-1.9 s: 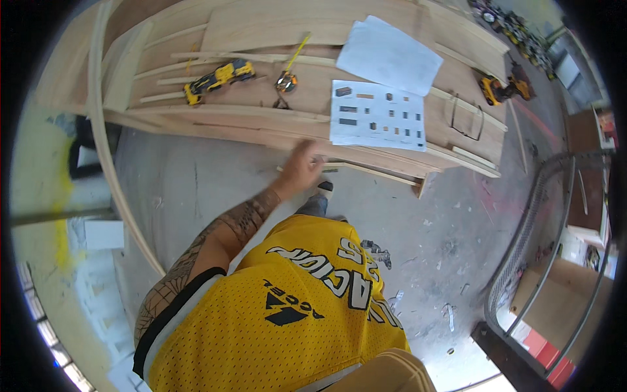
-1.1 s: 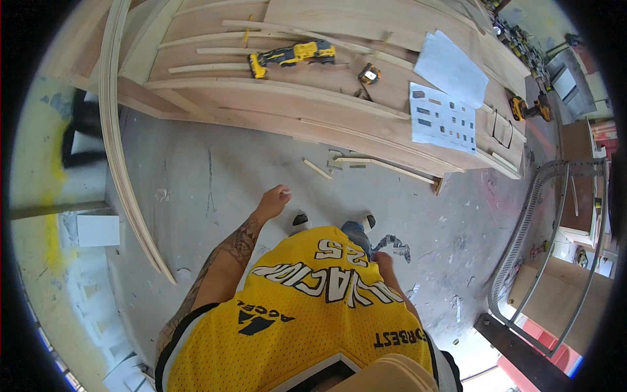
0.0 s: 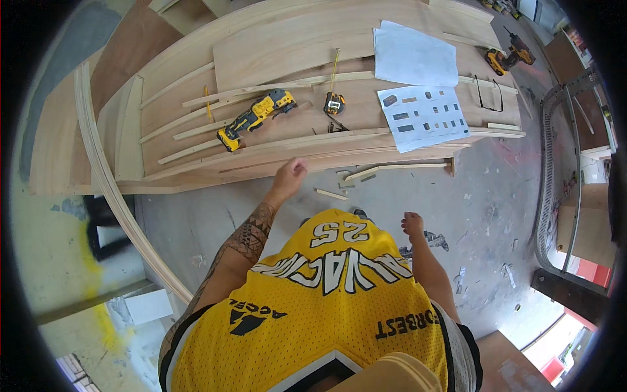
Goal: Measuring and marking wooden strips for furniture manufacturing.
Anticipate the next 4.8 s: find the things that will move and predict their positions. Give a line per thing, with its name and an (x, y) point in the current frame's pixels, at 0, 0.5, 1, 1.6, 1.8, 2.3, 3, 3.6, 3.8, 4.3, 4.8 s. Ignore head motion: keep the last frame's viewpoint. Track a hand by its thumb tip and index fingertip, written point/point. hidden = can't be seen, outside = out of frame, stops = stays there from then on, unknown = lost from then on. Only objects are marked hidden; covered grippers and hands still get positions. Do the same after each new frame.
yellow and black tape measure: (334, 103) (334, 103) (334, 103) (334, 103) (341, 103) (339, 217) (220, 214) (275, 173) (267, 174) (254, 169) hidden
left hand: (305, 170)/(304, 166) (261, 237)/(260, 238) (278, 201)/(278, 201) (340, 123)/(331, 97) (346, 106)/(335, 80) (340, 221)/(347, 212) (218, 221)/(221, 217) (276, 174)/(276, 175) (266, 175)/(267, 175) (252, 169)/(250, 169) (259, 166)/(253, 161)
right hand: (403, 213)/(401, 215) (373, 243)/(375, 244) (369, 235)/(370, 236) (357, 253)/(359, 253) (364, 240)/(365, 240) (346, 214)/(339, 213) (405, 190)/(404, 189) (362, 159)/(362, 160) (361, 155)/(361, 156) (355, 150)/(358, 150) (362, 145)/(366, 146)

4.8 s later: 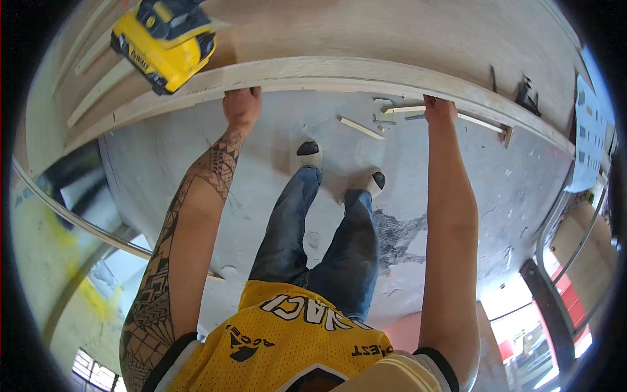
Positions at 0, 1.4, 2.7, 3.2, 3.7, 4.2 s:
left hand: (258, 83)/(246, 74) (260, 84)/(252, 76) (260, 85)/(252, 80) (246, 84)/(242, 78) (244, 82)/(240, 77) (255, 84)/(252, 81)
right hand: (442, 83)/(444, 85) (451, 86)/(445, 82) (448, 86)/(444, 82) (428, 82)/(427, 82) (431, 81)/(429, 81) (426, 90)/(430, 91)

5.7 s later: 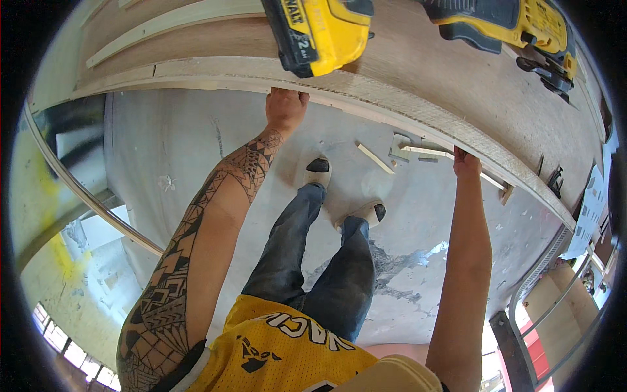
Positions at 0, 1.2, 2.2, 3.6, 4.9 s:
yellow and black tape measure: hidden hidden (258, 204) (400, 300) (555, 109)
left hand: (304, 94)/(298, 80) (301, 100)/(297, 92) (253, 225)/(271, 213) (399, 311)/(410, 293) (553, 120)/(566, 97)
right hand: (476, 142)/(471, 138) (475, 145)/(472, 141) (432, 267)/(428, 265) (403, 325)/(400, 323) (456, 297)/(449, 295)

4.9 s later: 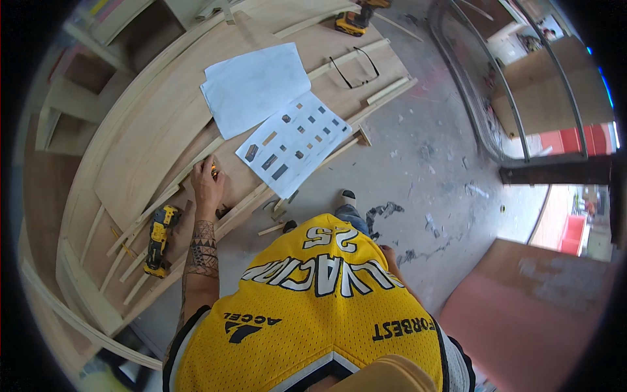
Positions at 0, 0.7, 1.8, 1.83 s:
left hand: (220, 173)/(211, 154) (344, 163)/(338, 151) (364, 298)/(361, 295) (363, 297)/(360, 294)
right hand: (374, 244)/(375, 246) (409, 151)/(407, 153) (395, 246)/(394, 243) (394, 245)/(393, 242)

